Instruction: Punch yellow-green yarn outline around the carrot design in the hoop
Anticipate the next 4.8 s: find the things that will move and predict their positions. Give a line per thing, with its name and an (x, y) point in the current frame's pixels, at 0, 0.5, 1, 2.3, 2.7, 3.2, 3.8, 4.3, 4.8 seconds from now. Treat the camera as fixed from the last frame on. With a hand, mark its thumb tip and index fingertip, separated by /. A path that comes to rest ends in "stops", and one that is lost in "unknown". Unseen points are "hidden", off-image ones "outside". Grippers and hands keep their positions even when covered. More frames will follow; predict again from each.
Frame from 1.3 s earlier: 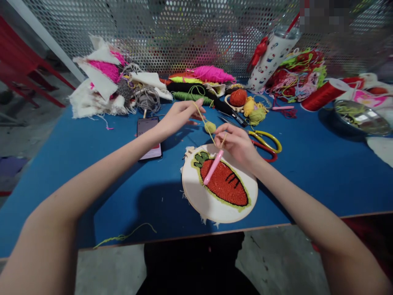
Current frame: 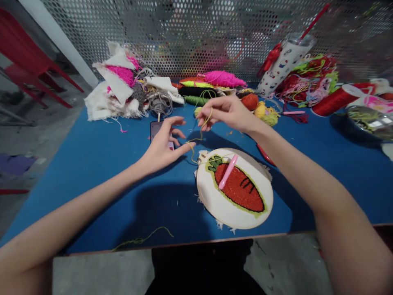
embroidery hoop with carrot design: (235, 188) (235, 188) (235, 188) (235, 188) (235, 188) (235, 188) (235, 190) (225, 192) (203, 157)
pink punch needle: (228, 172) (228, 172) (228, 172) (228, 172) (228, 172) (228, 172) (228, 173) (225, 181) (216, 149)
small ball of yellow-green yarn with loose strand: (200, 113) (198, 118) (229, 113) (213, 116) (214, 114) stops
left hand: (194, 146)/(191, 123) (215, 125)/(215, 138) (153, 90)/(167, 120) (195, 147)/(194, 149) (211, 121)/(211, 113) (207, 155)/(204, 151) (220, 152)/(215, 149) (214, 158)/(207, 158) (184, 153)/(175, 151)
right hand: (201, 110)/(204, 117) (224, 122)/(217, 108) (226, 108)/(226, 107) (219, 115)/(215, 109) (212, 129)/(213, 129) (238, 128)/(234, 128) (227, 140)/(231, 146) (265, 124)/(267, 131) (252, 123)/(255, 128)

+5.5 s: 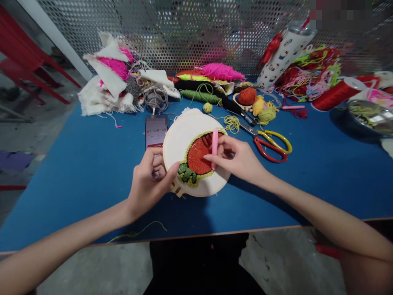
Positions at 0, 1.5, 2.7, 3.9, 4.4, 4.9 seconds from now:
pink punch needle: (214, 149) (244, 160) (264, 159) (261, 163) (258, 159) (234, 161)
left hand: (179, 165)/(170, 158) (203, 126)/(194, 115) (217, 140)/(206, 103) stops
right hand: (206, 155)/(214, 155) (222, 156)/(220, 154) (234, 155)/(235, 151) (233, 157)/(233, 155) (232, 154)/(231, 152) (219, 151)/(217, 152)

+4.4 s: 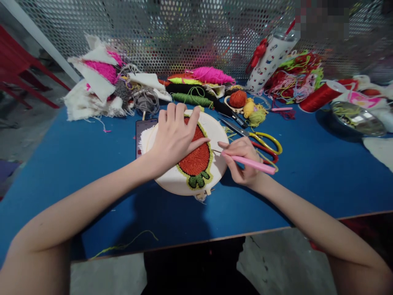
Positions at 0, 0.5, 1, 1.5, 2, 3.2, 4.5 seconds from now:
embroidery hoop with carrot design: (189, 153) (188, 154) (191, 154) (189, 156) (190, 156) (190, 156) (191, 164)
pink punch needle: (249, 162) (226, 164) (259, 165) (253, 163) (239, 163) (240, 163) (244, 154)
left hand: (208, 144)/(197, 108) (208, 142)/(199, 107) (208, 140)/(198, 107) (208, 144)/(199, 108) (208, 144)/(197, 111) (206, 140)/(199, 110) (204, 147)/(194, 124)
right hand: (223, 158)/(221, 156) (211, 155)/(208, 155) (228, 159)/(227, 157) (223, 159)/(222, 156) (216, 158)/(215, 156) (217, 155)/(215, 154) (221, 154)/(220, 153)

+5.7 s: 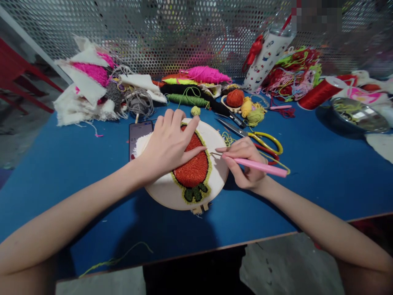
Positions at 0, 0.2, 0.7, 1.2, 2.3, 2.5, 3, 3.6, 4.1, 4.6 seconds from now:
pink punch needle: (255, 166) (257, 165) (229, 171) (254, 158) (257, 163) (259, 163) (261, 165) (261, 166) (231, 172) (248, 156)
left hand: (203, 146)/(196, 120) (203, 147)/(196, 120) (201, 148)/(197, 119) (201, 149)/(194, 124) (201, 150)/(195, 116) (201, 150)/(194, 110) (201, 149)/(195, 114) (203, 152)/(197, 116) (202, 152)/(197, 122) (199, 152)/(193, 126)
right hand: (225, 161)/(224, 159) (224, 161)/(224, 159) (209, 162)/(205, 163) (225, 158)/(224, 156) (225, 162)/(224, 159) (227, 162)/(226, 159) (227, 162)/(227, 159) (227, 163)/(227, 161) (209, 163)/(205, 163) (222, 158)/(221, 156)

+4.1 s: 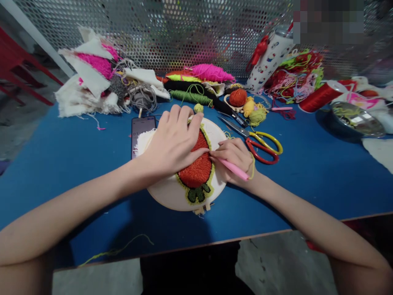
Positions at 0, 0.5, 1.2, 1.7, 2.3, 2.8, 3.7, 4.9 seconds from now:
pink punch needle: (233, 168) (251, 153) (230, 164) (252, 155) (226, 162) (249, 157) (243, 159) (251, 157)
left hand: (205, 148)/(201, 118) (202, 148)/(197, 122) (203, 146)/(200, 120) (202, 147)/(196, 124) stops
right hand: (212, 160)/(208, 159) (225, 154)/(224, 152) (210, 158)/(206, 157) (225, 154)/(225, 153) (209, 155)/(205, 155) (221, 154)/(220, 153) (218, 156)/(216, 153) (223, 154)/(222, 153)

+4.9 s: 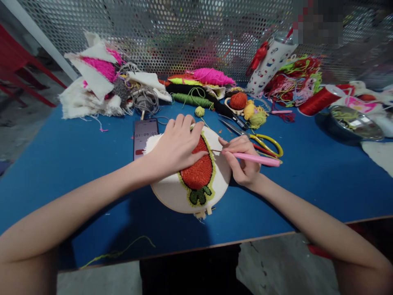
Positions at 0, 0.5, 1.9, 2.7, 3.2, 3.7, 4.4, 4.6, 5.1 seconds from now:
pink punch needle: (252, 158) (236, 168) (239, 162) (253, 156) (228, 162) (252, 155) (238, 160) (239, 156) (241, 166)
right hand: (225, 156)/(224, 155) (214, 156)/(212, 155) (215, 156)/(213, 153) (225, 153)/(224, 151) (211, 155)/(207, 151) (226, 153)/(224, 150) (215, 155)/(212, 151) (214, 152)/(213, 149) (217, 157)/(217, 154)

